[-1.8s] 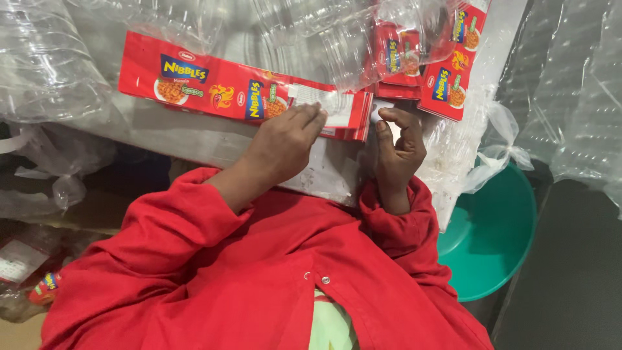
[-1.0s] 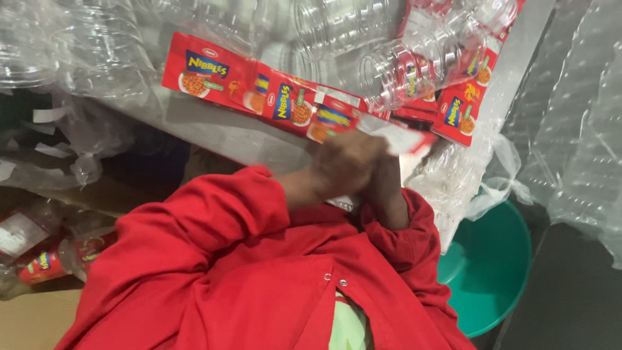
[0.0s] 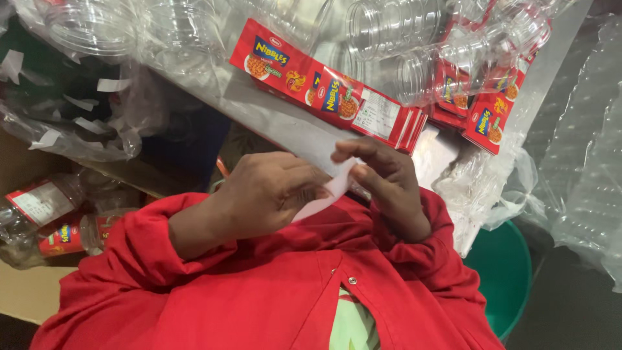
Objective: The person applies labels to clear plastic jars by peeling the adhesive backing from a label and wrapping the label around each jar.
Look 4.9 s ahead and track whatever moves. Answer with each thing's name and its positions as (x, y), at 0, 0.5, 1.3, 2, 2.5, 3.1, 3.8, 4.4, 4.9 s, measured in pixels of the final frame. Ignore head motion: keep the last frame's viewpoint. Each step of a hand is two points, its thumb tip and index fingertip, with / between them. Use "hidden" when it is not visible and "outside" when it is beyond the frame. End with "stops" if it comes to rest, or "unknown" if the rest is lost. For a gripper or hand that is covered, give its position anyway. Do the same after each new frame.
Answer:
red Nibbles label: (316, 194) (285, 171) (280, 170) (331, 169) (299, 141) (307, 198) (330, 175) (338, 172) (351, 180)
left hand: (320, 201)/(326, 184) (326, 175)/(325, 166) (337, 186)/(338, 178) (319, 178)/(314, 171) (271, 133)/(238, 83) (332, 166)/(326, 156) (355, 188)/(351, 152) (342, 176)/(339, 168) (345, 179)/(345, 174)
right hand: (356, 171)/(344, 150) (352, 174)/(357, 164) (354, 159)/(345, 168) (442, 117)/(442, 110) (330, 189)/(335, 177) (347, 219)/(348, 203) (364, 183)/(361, 175) (347, 173)/(355, 159) (368, 161)/(356, 163)

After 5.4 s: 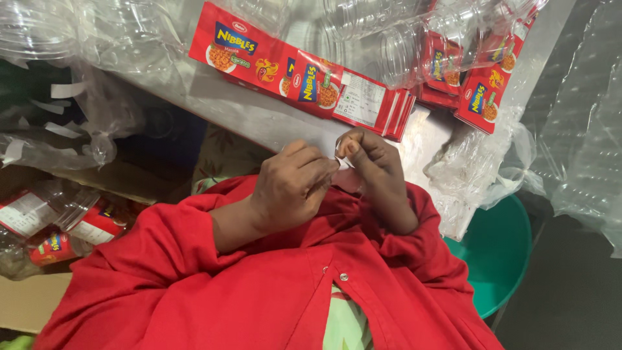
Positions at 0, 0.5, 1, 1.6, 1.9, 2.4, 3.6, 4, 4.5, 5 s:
red Nibbles label: (340, 175) (324, 168) (340, 170) (329, 170) (340, 166) (414, 248) (428, 222) (415, 215) (404, 201) (399, 197)
clear plastic jar: (428, 52) (428, 52) (428, 52) (428, 52) (428, 52) (428, 52) (336, 187) (328, 183) stops
white backing strips: hidden hidden (384, 147) (510, 165) hidden hidden hidden hidden hidden hidden
left hand: (329, 173)/(334, 166) (328, 171)/(325, 162) (333, 175)/(331, 170) (327, 173)/(321, 168) (336, 177)/(338, 168) (419, 216)/(434, 196) (350, 130)/(344, 136) (338, 157)/(322, 138) (329, 158)/(318, 143) (332, 165)/(319, 147)
right hand: (349, 145)/(342, 154) (330, 171)/(341, 158) (397, 135)/(388, 138) (532, 156)/(524, 151) (559, 157)/(556, 149) (413, 209)/(423, 164) (428, 193)/(427, 203) (410, 197)/(429, 204) (394, 183)/(394, 188) (396, 180)/(396, 184)

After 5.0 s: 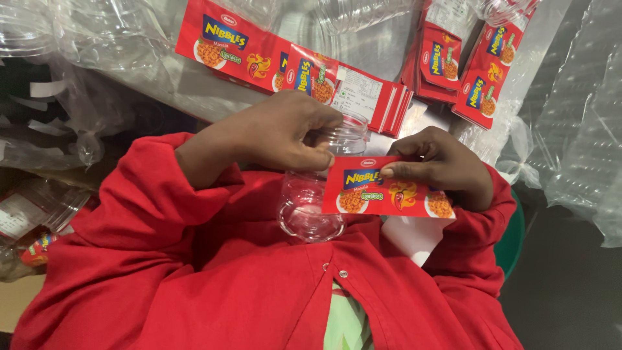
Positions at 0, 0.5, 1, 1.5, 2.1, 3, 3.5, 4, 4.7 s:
red Nibbles label: (394, 192) (398, 222) (421, 180) (393, 38) (346, 124) (316, 176) outside hidden hidden
clear plastic jar: (321, 181) (309, 216) (411, 210) (438, 47) (341, 120) (314, 177) outside hidden hidden
left hand: (324, 160)/(312, 143) (314, 188)/(293, 162) (335, 217)/(360, 190) (303, 95)/(309, 51) (302, 166)/(303, 138) (290, 184)/(299, 169) (63, 203)/(28, 197) (328, 147)/(327, 133) (351, 107)/(349, 104)
right hand: (390, 176)/(391, 180) (453, 203)/(450, 202) (455, 166)/(503, 83) (346, 152)/(378, 119) (353, 174)/(364, 161) (341, 149)/(359, 130) (361, 116)/(379, 93) (349, 149)/(350, 139) (341, 150)/(343, 143)

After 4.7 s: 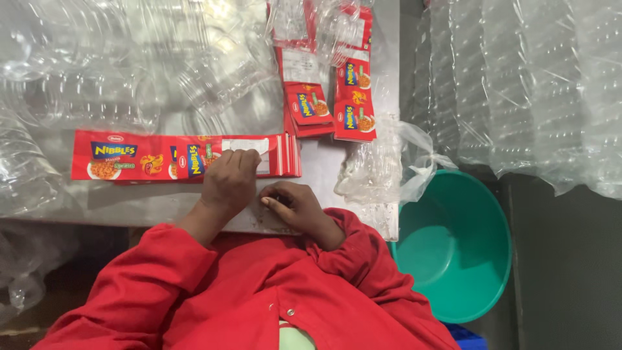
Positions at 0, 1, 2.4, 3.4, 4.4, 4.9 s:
red Nibbles label: (177, 157) (329, 278) (171, 231) (174, 238) (209, 199) (176, 187)
left hand: (257, 164)/(253, 162) (322, 293)/(310, 280) (215, 236)/(209, 228) (228, 239)/(225, 230) (173, 216)/(176, 205) (101, 186)/(100, 174)
right hand: (266, 202)/(266, 196) (271, 194)/(270, 166) (244, 218)/(238, 193) (239, 207)/(232, 213) (271, 176)/(255, 170) (227, 199)/(220, 200)

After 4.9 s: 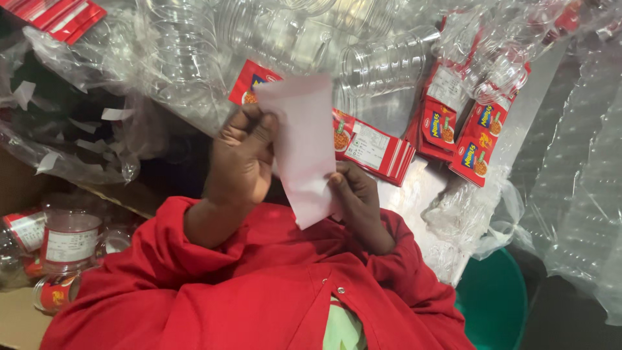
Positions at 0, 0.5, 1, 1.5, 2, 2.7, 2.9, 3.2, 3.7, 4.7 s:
red Nibbles label: (303, 146) (285, 190) (287, 204) (343, 203) (337, 195) (346, 208) (348, 209) (347, 202) (353, 206) (492, 259)
white backing strips: hidden hidden hidden hidden hidden hidden hidden (452, 189) (508, 214) hidden
left hand: (270, 117)/(274, 108) (340, 186)/(337, 160) (297, 174)/(291, 160) (354, 207)/(353, 191) (349, 196)/(344, 188) (349, 202)/(348, 196) (347, 204)/(347, 198) (340, 206)/(343, 196) (344, 208)/(343, 201) (383, 136)/(388, 109)
right hand: (333, 177)/(325, 174) (332, 199)/(334, 196) (365, 222)/(364, 217) (371, 206)/(374, 200) (356, 203)/(359, 193) (366, 188)/(358, 190) (363, 194)/(355, 191) (480, 176)/(468, 177) (511, 207)/(494, 214) (479, 222)/(489, 196)

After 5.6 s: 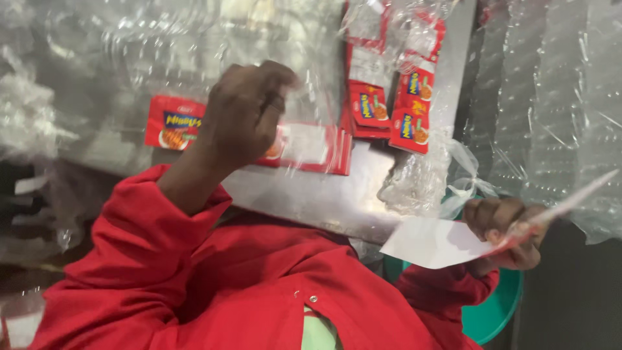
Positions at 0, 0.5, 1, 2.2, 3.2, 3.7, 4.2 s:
red Nibbles label: (481, 243) (337, 190) (395, 197) (310, 226) (305, 224) (326, 162) (248, 119)
clear plastic jar: (306, 117) (260, 254) (258, 220) (245, 234) (229, 253) (328, 200) (253, 84)
left hand: (279, 95)/(290, 82) (319, 191)/(316, 179) (256, 144)/(262, 149) (245, 209)/(234, 198) (211, 229)/(193, 209) (247, 216)/(256, 188) (206, 108)/(203, 95)
right hand: (519, 231)/(516, 216) (350, 178)/(343, 162) (409, 162)/(392, 168) (305, 214)/(311, 217) (353, 196)/(351, 193) (320, 177)/(343, 142) (280, 203)/(281, 185)

